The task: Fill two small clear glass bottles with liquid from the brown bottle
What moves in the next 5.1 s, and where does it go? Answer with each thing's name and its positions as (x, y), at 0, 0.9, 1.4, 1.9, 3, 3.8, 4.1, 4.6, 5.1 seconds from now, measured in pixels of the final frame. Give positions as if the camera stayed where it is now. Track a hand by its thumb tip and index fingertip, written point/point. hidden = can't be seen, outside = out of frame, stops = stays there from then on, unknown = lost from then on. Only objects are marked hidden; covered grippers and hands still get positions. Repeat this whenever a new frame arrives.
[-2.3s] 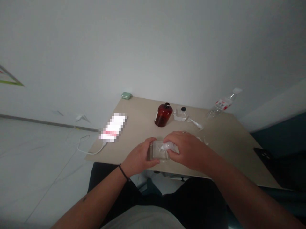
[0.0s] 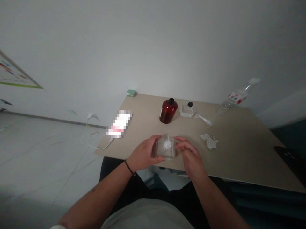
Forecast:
square clear glass bottle: (165, 147) (174, 168) (178, 151) (193, 89) (179, 106) stops
square clear glass bottle: (187, 111) (187, 111) (187, 111) (187, 111) (188, 114) (191, 128) stops
white pump dispenser top: (167, 144) (181, 166) (185, 145) (200, 78) (180, 99) stops
black screw cap: (190, 104) (190, 104) (190, 104) (190, 104) (193, 107) (191, 121) (191, 123) (191, 123) (194, 120)
left hand: (164, 159)/(161, 137) (177, 185)/(169, 152) (179, 164)/(164, 129) (159, 157)/(162, 143) (169, 158)/(171, 146) (198, 134)/(185, 116) (195, 133)/(183, 115) stops
right hand: (176, 149)/(171, 145) (183, 174)/(172, 165) (185, 148)/(182, 143) (197, 83)/(196, 85) (187, 105)/(192, 109) (187, 122)/(190, 122) (189, 123)/(189, 122) (187, 122)/(185, 117) unknown

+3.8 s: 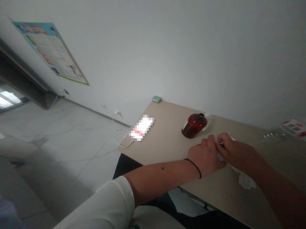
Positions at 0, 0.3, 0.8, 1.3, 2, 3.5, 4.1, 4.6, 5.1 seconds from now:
square clear glass bottle: (219, 153) (218, 154) (217, 153) (218, 152) (219, 147) (218, 130) stops
white pump dispenser top: (232, 138) (232, 138) (232, 138) (232, 138) (232, 138) (232, 138) (247, 150) (249, 131) (237, 120)
black screw cap: (222, 144) (221, 147) (220, 147) (225, 145) (231, 143) (213, 146) (217, 166) stops
left hand: (228, 163)/(214, 137) (225, 161)/(211, 135) (224, 162)/(212, 132) (225, 162)/(212, 133) (212, 174)/(204, 144) (198, 136)/(189, 114) (201, 134)/(193, 118) (202, 150)/(205, 139) (197, 151)/(203, 144)
right hand: (216, 144)/(219, 145) (218, 147)/(218, 145) (215, 145)/(213, 138) unknown

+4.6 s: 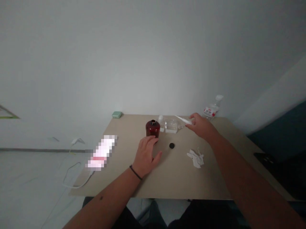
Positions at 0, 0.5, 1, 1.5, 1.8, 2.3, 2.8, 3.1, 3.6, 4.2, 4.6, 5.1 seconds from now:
square clear glass bottle: (172, 127) (172, 127) (172, 127) (169, 138) (171, 143) (172, 144) (171, 145) (171, 145) (170, 145) (169, 144) (174, 139) (171, 127)
white pump dispenser top: (187, 122) (178, 115) (172, 120) (171, 132) (171, 140) (173, 141) (173, 141) (173, 140) (169, 139) (168, 136) (175, 130) (170, 120)
left hand: (159, 150)/(158, 140) (156, 153)/(159, 144) (155, 153)/(159, 145) (165, 157)/(166, 143) (172, 153)/(165, 137) (174, 154)/(165, 139) (174, 154)/(165, 140) (174, 154)/(165, 139) (173, 154)/(164, 139) (173, 153)/(165, 141) (162, 146)/(157, 135) (151, 138)/(141, 128)
right hand: (188, 124)/(189, 120) (180, 116)/(178, 115) (174, 122)/(172, 121) (172, 133)/(170, 133) (175, 142)/(169, 139) (174, 125)/(172, 130) (183, 144)/(178, 132) (188, 144)/(186, 130) (171, 143)/(164, 137) (167, 141)/(167, 136) (173, 131)/(175, 126) (168, 119)/(171, 117)

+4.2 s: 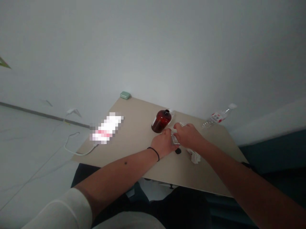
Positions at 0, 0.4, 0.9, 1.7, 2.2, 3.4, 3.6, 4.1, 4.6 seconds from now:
brown bottle: (161, 121) (161, 121) (161, 121) (162, 122) (167, 150) (161, 141) (163, 143) (167, 148) (163, 143)
square clear glass bottle: (176, 137) (180, 134) (178, 122) stops
white pump dispenser top: (178, 129) (184, 126) (180, 115) (183, 117) stops
crumpled white tissue: (194, 156) (194, 156) (194, 156) (197, 157) (184, 143) (179, 141) (180, 140) (177, 135) (195, 151)
left hand: (177, 146)/(171, 134) (170, 137)/(167, 126) (160, 127)/(153, 115) (165, 131)/(159, 115) (167, 163)/(168, 139) (164, 152)/(161, 131) (164, 155)/(163, 133) (167, 162)/(167, 138) (166, 156)/(161, 132)
right hand: (175, 134)/(175, 130) (181, 126)/(183, 123) (177, 114)/(180, 113) (196, 155)/(191, 151) (187, 144)/(177, 139) (164, 157)/(177, 139) (173, 150)/(174, 135) (194, 136)/(175, 134) (192, 156)/(187, 152)

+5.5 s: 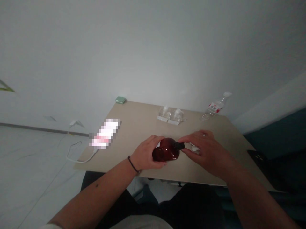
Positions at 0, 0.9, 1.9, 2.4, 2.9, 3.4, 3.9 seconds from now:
brown bottle: (166, 150) (166, 151) (160, 164) (165, 166) (173, 191) (169, 217) (161, 213)
black screw cap: (181, 146) (179, 148) (169, 142) (171, 140) (186, 155) (186, 162) (186, 169)
crumpled white tissue: (194, 148) (194, 148) (194, 143) (180, 151) (174, 150) (175, 160) (175, 170)
left hand: (167, 164)/(167, 139) (168, 166)/(169, 141) (167, 173)/(163, 147) (173, 171)/(165, 144) (174, 190)/(183, 172) (181, 211)/(188, 189) (157, 174)/(184, 186)
right hand: (183, 148)/(178, 144) (180, 148)/(178, 145) (189, 143)/(186, 142) (182, 158)/(179, 144) (211, 155)/(174, 152) (160, 206)/(165, 190) outside/(157, 185)

